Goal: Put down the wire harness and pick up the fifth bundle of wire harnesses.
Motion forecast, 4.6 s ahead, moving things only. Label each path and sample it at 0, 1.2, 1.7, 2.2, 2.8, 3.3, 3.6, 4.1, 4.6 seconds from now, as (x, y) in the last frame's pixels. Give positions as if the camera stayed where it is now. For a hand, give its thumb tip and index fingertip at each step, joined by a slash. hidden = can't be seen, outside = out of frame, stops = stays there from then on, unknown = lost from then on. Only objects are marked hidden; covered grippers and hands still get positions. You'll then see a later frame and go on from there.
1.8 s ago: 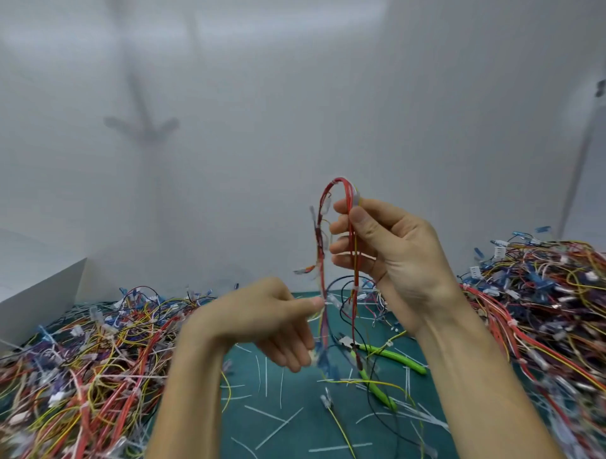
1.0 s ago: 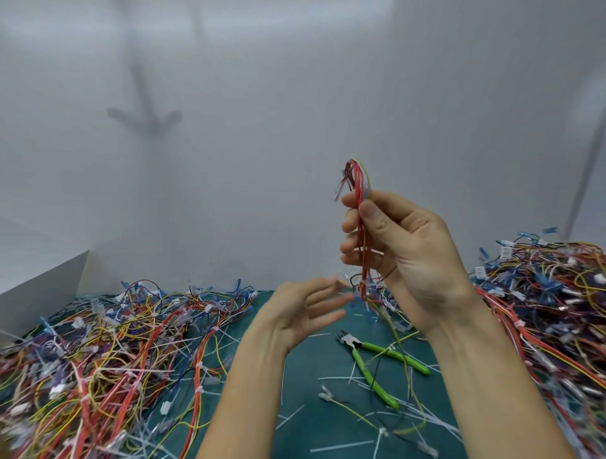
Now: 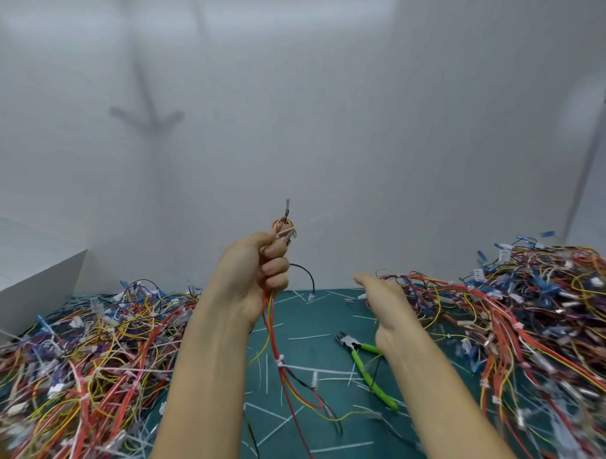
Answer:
multicolored wire harness: (271, 289) (366, 281) (306, 273) (316, 236) (396, 206) (408, 195) (410, 221) (403, 237) (372, 235)
left hand: (279, 236)/(285, 231) (324, 310)/(355, 308) (292, 216)/(297, 220) (329, 223)/(313, 210) (308, 304)/(315, 289) (232, 214)/(239, 220) (330, 308)/(336, 307) (332, 370)/(336, 362) (277, 282)/(284, 278)
right hand: (349, 272)/(353, 279) (368, 246)/(348, 242) (309, 312)/(293, 320) (325, 252)/(319, 231) (404, 179)/(392, 165) (410, 189)/(391, 193) (419, 183)/(400, 184) (411, 205)/(396, 201) (399, 214)/(394, 209)

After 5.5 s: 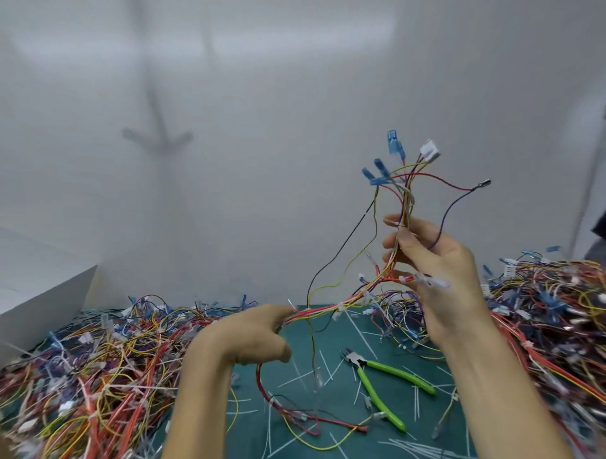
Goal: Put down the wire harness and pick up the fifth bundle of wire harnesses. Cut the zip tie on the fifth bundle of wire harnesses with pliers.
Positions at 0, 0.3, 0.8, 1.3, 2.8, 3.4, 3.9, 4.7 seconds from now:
multicolored wire harness: (386, 270) (384, 257) (328, 259) (305, 262) (292, 267) (302, 265) (304, 265) (307, 263)
green-handled cutting pliers: (379, 378) (379, 378) (379, 378) (379, 378) (343, 269) (336, 277) stops
left hand: (284, 352)/(304, 310) (271, 277)/(279, 265) (363, 247)/(344, 245) (294, 248)/(304, 243) (281, 244)/(281, 235) (292, 242)/(289, 228) (295, 242)/(292, 225) (300, 242)/(296, 226)
right hand: (399, 229)/(387, 221) (390, 225)/(387, 217) (334, 261)/(336, 250) (332, 274)/(306, 249) (331, 256)/(338, 283) (327, 259)/(330, 291) (330, 259)/(334, 293) (331, 255)/(332, 290)

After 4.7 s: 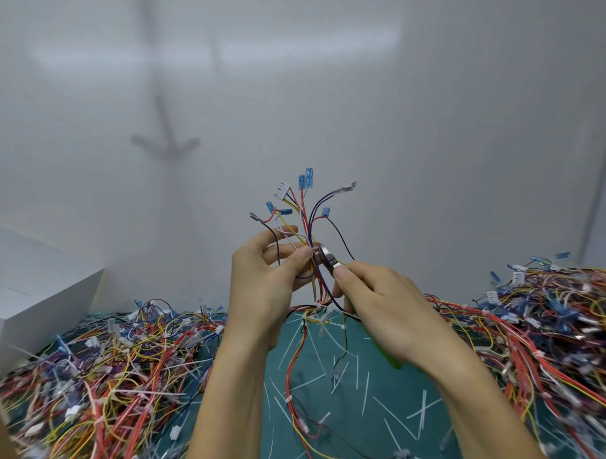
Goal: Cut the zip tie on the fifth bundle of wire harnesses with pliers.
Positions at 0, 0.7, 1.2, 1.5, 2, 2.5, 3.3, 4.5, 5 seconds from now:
multicolored wire harness: (313, 270) (313, 269) (312, 273) (311, 273) (297, 270) (288, 272) (326, 267) (311, 258) (315, 262)
green-handled cutting pliers: (346, 286) (346, 288) (347, 304) (348, 304) (361, 289) (414, 249) (361, 271) (348, 275) (348, 274)
left hand: (306, 248)/(302, 232) (307, 250)/(303, 232) (306, 251)/(303, 234) (306, 252)/(303, 234) (288, 247)/(282, 237) (270, 248)/(268, 238) (316, 220)/(320, 249) (307, 244)/(314, 244) (313, 248)/(319, 249)
right hand: (337, 261)/(338, 297) (336, 264)/(342, 300) (333, 267)/(341, 305) (332, 266)/(339, 305) (352, 246)/(340, 283) (378, 234)/(388, 241) (323, 275)/(337, 283) (338, 264)/(342, 295) (338, 261)/(344, 292)

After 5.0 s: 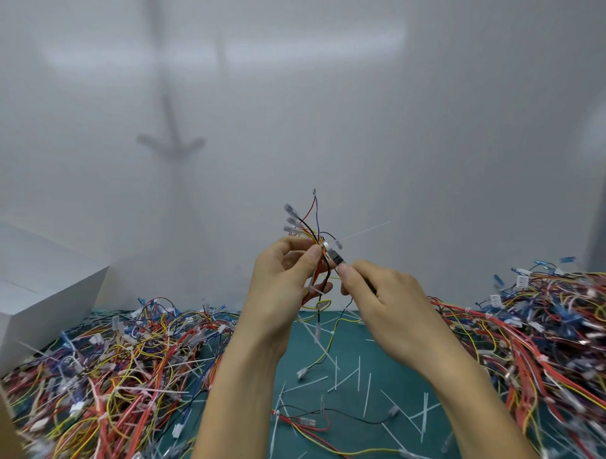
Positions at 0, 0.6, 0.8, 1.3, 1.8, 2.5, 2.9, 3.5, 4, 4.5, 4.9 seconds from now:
multicolored wire harness: (319, 263) (318, 266) (319, 266) (318, 266) (314, 264) (321, 265) (338, 277) (341, 276) (305, 268) (314, 263) (316, 262)
green-handled cutting pliers: (352, 275) (351, 280) (351, 280) (348, 283) (345, 308) (374, 281) (384, 269) (387, 272) (393, 281) (349, 283) (353, 283)
left hand: (317, 249)/(323, 250) (318, 252)/(321, 255) (318, 252)/(321, 255) (318, 254)/(318, 255) (313, 253)/(316, 254) (321, 280)/(319, 238) (343, 271)/(316, 254) (351, 284)/(352, 272) (321, 270)/(310, 256) (327, 265)/(316, 254) (325, 259)/(318, 253)
right hand: (343, 262)/(347, 294) (342, 265)/(351, 302) (342, 266)/(350, 305) (340, 266)/(348, 311) (337, 263)/(325, 318) (333, 280)/(350, 295) (352, 256)/(358, 271) (349, 267)/(354, 271) (371, 252)/(361, 276) (341, 270)/(345, 301) (347, 265)/(347, 302)

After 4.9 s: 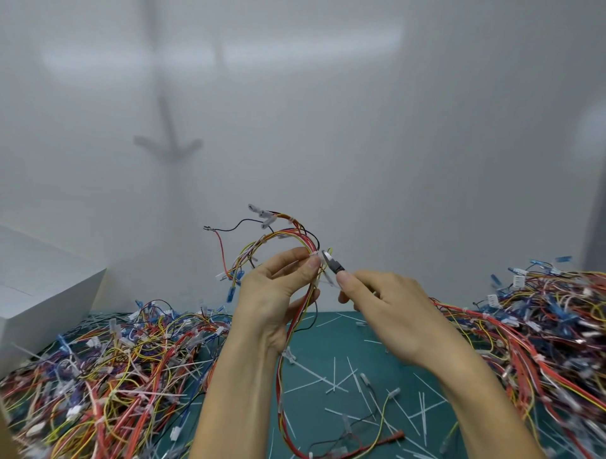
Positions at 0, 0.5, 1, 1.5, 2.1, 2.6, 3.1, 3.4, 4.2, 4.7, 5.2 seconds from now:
green-handled cutting pliers: (350, 284) (348, 282) (347, 284) (350, 288) (351, 304) (380, 274) (374, 290) (355, 285) stops
left hand: (322, 261)/(315, 254) (325, 264)/(321, 256) (326, 264)/(321, 256) (325, 265)/(317, 253) (321, 258)/(314, 250) (324, 261)/(336, 250) (313, 260)/(315, 241) (305, 257)/(299, 238) (324, 254)/(308, 227) stops
right hand: (344, 266)/(345, 303) (339, 265)/(352, 306) (338, 267)/(350, 313) (337, 266)/(349, 315) (339, 264)/(340, 316) (344, 259)/(348, 272) (358, 248)/(348, 291) (348, 267)/(347, 308) (343, 264)/(350, 303) (342, 265)/(356, 308) (344, 266)/(354, 308)

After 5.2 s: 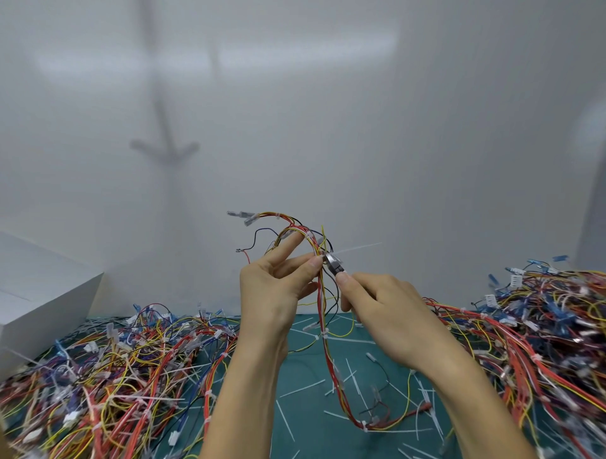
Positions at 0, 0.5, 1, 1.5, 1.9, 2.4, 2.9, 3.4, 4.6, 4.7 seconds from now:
multicolored wire harness: (320, 267) (320, 266) (319, 267) (316, 269) (315, 269) (314, 268) (302, 270) (351, 272) stops
green-handled cutting pliers: (348, 286) (348, 287) (350, 291) (355, 308) (354, 309) (355, 309) (364, 285) (382, 270) stops
left hand: (323, 256)/(305, 227) (323, 258)/(306, 229) (324, 262)/(308, 228) (321, 264)/(308, 230) (320, 266)/(308, 231) (319, 267)/(310, 229) (301, 255)/(283, 230) (293, 255)/(306, 255) (307, 257)/(318, 268) (327, 262)/(326, 263)
right hand: (340, 268)/(351, 310) (340, 269)/(353, 312) (339, 269)/(350, 317) (337, 271)/(347, 322) (336, 274)/(346, 326) (337, 273)/(346, 327) (320, 275)/(335, 295) (344, 266)/(351, 277) (352, 259)/(356, 264) (348, 260)/(353, 265)

